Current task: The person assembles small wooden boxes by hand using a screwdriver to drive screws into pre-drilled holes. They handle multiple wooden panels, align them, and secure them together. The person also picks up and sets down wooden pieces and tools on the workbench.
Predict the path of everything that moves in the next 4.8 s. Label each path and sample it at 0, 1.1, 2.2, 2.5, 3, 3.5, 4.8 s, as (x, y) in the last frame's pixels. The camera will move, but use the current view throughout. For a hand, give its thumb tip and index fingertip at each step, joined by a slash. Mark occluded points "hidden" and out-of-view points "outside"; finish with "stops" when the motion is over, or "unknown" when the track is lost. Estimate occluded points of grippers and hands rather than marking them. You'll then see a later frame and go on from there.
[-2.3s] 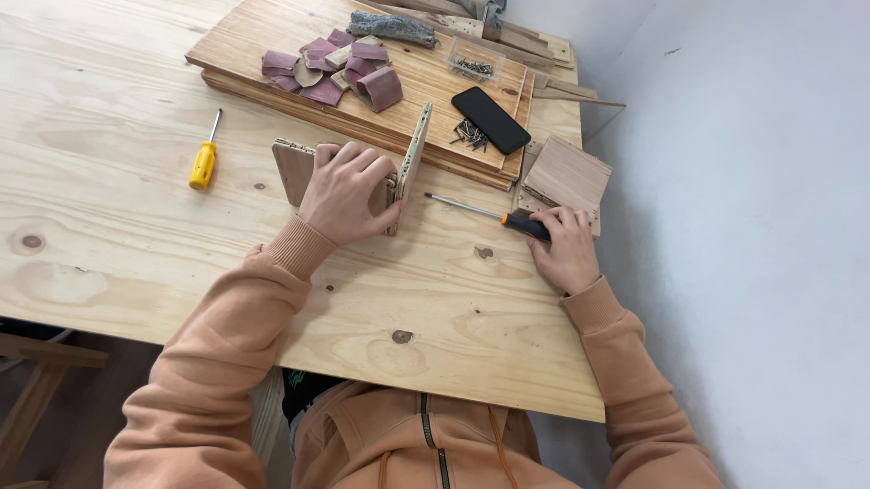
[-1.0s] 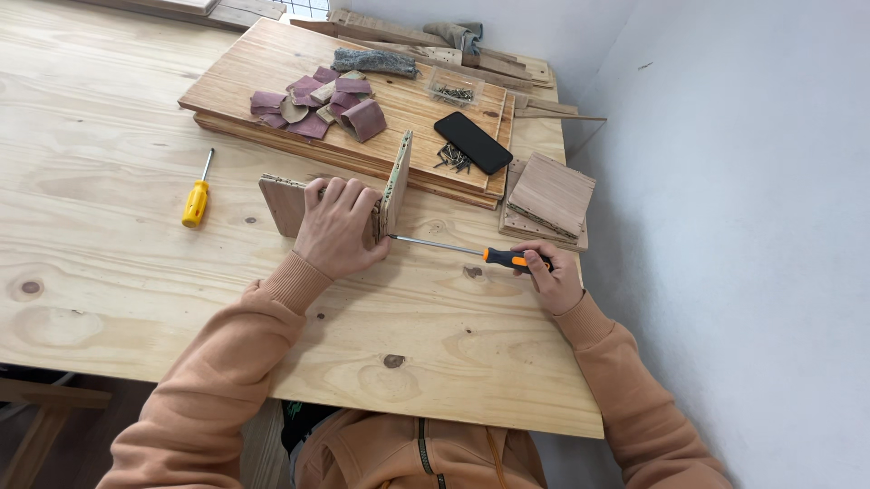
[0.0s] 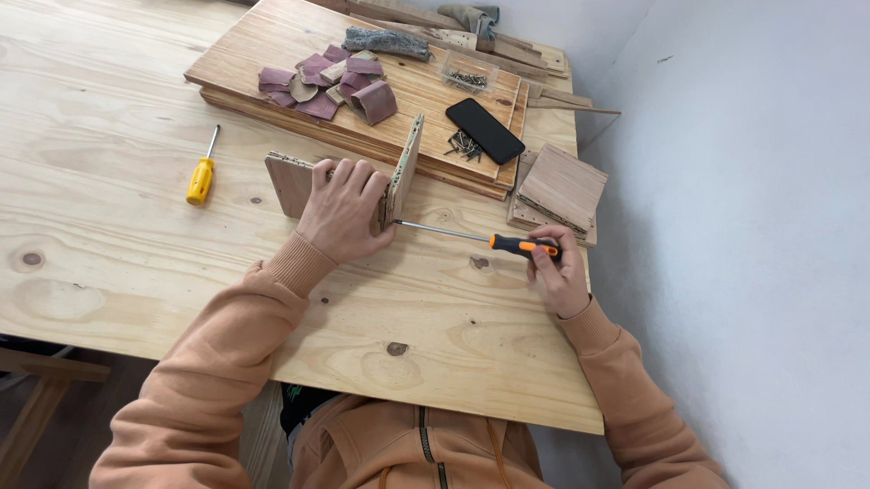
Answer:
right hand: (540, 245)/(538, 233) (541, 244)/(542, 230) (553, 241)/(545, 230) (545, 242)/(540, 233) (548, 241)/(544, 229) (541, 243)/(542, 225) (399, 214)/(406, 232)

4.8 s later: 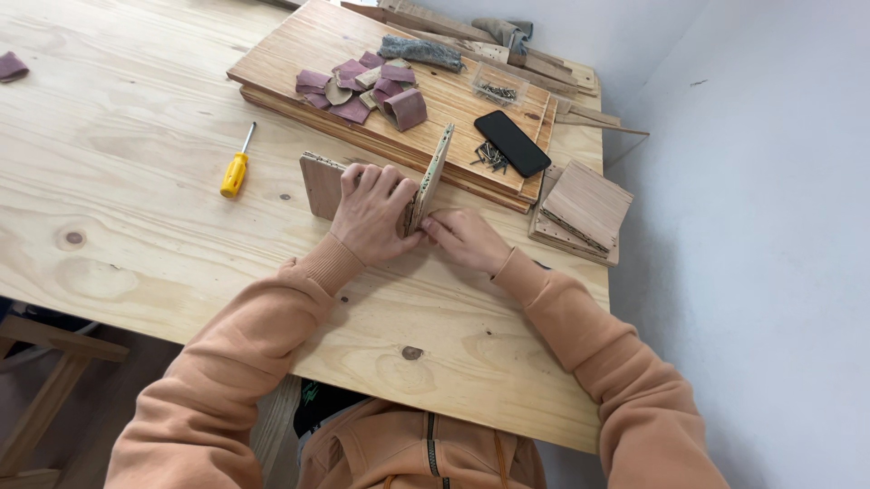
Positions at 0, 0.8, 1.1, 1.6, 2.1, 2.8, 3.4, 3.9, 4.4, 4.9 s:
black and orange screwdriver: (540, 265) (540, 265) (540, 265) (501, 247) (521, 245) (513, 258) (512, 255) (511, 254) (511, 255) (511, 261)
left hand: (414, 235)/(411, 192) (414, 236)/(410, 191) (417, 230)/(410, 189) (421, 218)/(410, 189) (424, 217)/(412, 191) (433, 217)/(411, 190) (424, 214)/(408, 192) (423, 213)/(422, 176) stops
right hand: (423, 220)/(429, 238) (476, 183)/(485, 186) (510, 188)/(511, 179) (532, 255)/(530, 234) (579, 235)/(571, 234) (564, 243)/(549, 246) (563, 246)/(555, 240) (553, 244)/(547, 244) (562, 246)/(543, 248) (548, 255)/(538, 267)

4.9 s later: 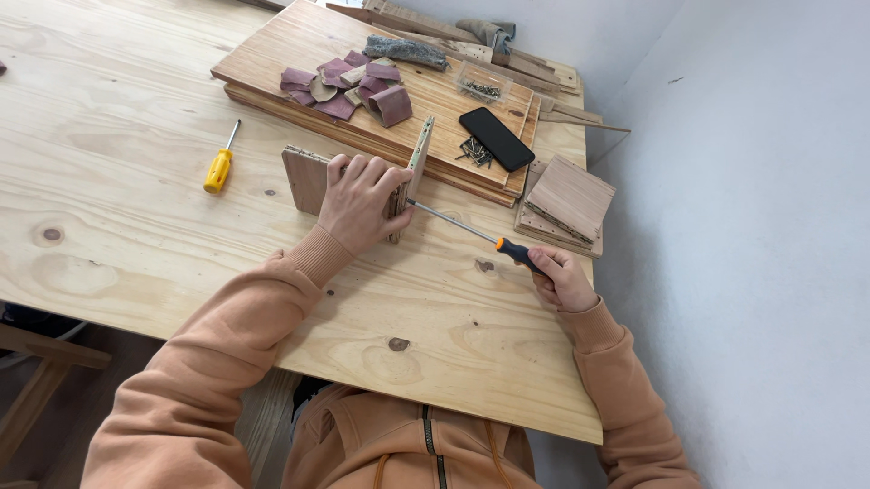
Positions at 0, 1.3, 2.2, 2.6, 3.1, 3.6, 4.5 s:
black and orange screwdriver: (495, 243) (500, 233) (505, 228) (502, 231) (500, 233) (497, 236) (504, 226)
right hand: (535, 248)/(525, 261) (554, 236)/(541, 234) (555, 240)/(560, 227) (551, 244)/(559, 233) (549, 239)/(548, 231) (556, 238)/(540, 233) (553, 242)/(566, 223)

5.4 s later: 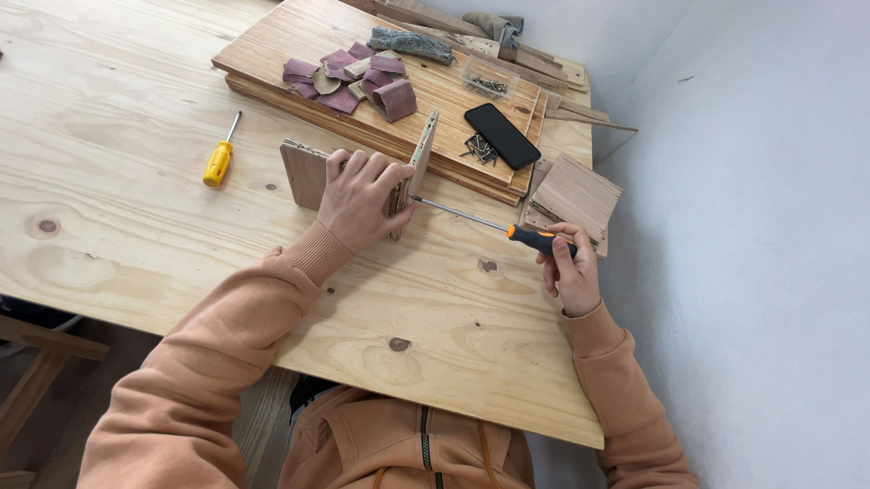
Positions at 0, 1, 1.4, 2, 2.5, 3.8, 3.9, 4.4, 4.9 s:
black and orange screwdriver: (506, 231) (500, 235) (509, 229) (506, 233) (510, 230) (514, 239) (512, 242) (519, 246) (519, 246)
right hand: (563, 237)/(553, 230) (541, 245)/(549, 233) (551, 247)/(568, 225) (548, 249)/(560, 222) (545, 248)/(586, 211) (527, 261)/(538, 245) (525, 264)/(534, 249) (421, 213)/(420, 200) (472, 161)/(473, 167)

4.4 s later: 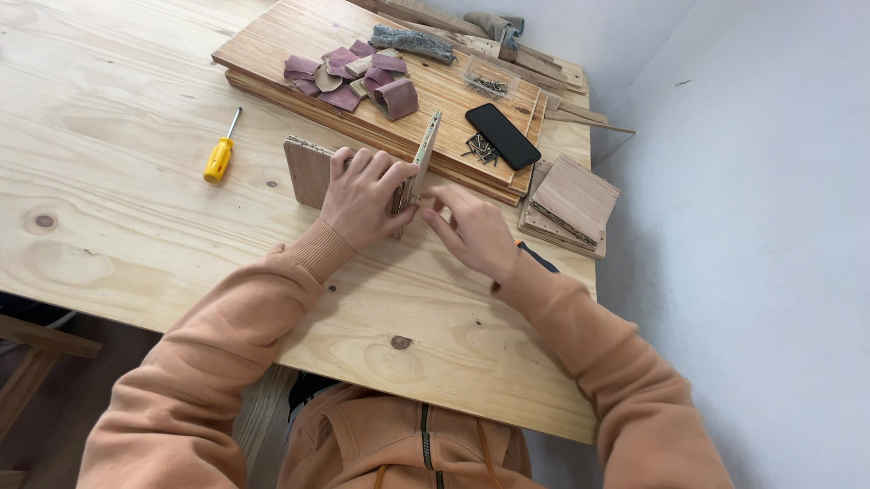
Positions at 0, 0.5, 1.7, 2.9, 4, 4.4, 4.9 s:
plywood panel with rough edge: (313, 173) (313, 171) (354, 153) (354, 198) (381, 234) (303, 209) (271, 207)
plywood panel with corner holes: (423, 162) (418, 158) (481, 176) (441, 221) (360, 197) (361, 191) (322, 191)
left hand: (413, 208)/(414, 171) (409, 210)/(411, 171) (330, 144)/(298, 154) (340, 190)/(313, 185) (354, 189)/(331, 161) (409, 246)/(386, 185) (391, 234)/(408, 203)
right hand: (423, 210)/(422, 198) (473, 159)/(474, 166) (510, 188)/(524, 179) (482, 205)/(476, 197) (436, 238)/(417, 236) (428, 259)/(413, 257) (470, 222)/(463, 206)

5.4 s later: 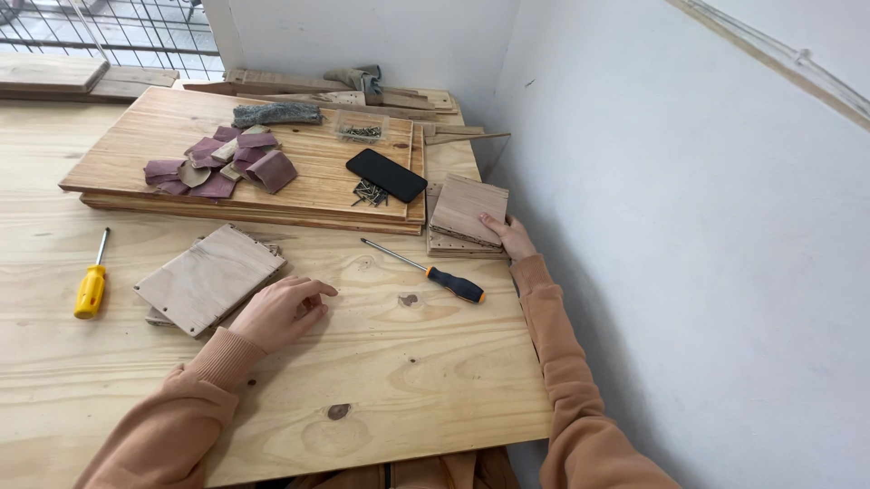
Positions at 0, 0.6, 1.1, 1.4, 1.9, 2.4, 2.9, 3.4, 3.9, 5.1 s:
square plywood panel: (469, 209) (475, 205) (448, 202) (333, 259) (221, 256) (224, 262) (197, 271) stops
plywood panel with drilled edges: (446, 239) (446, 239) (446, 239) (446, 239) (446, 239) (446, 239) (446, 239) (453, 219) (465, 213) (394, 213)
left hand: (322, 310)/(330, 298) (322, 311)/(329, 301) (324, 299)/(330, 282) (318, 278)/(299, 245) (200, 248)/(185, 222) (207, 259)/(181, 235) (301, 285)/(306, 280) (304, 284)/(308, 280) (307, 291)/(312, 281) (333, 315)/(327, 265)
right hand: (472, 210)/(494, 210) (484, 204)/(506, 194) (474, 196)/(484, 185) (363, 256)/(364, 220) (348, 330)/(321, 289) (353, 339)/(331, 336) (358, 304)/(341, 290) (410, 228)/(452, 181) (412, 227)/(457, 181) (393, 246)/(426, 176)

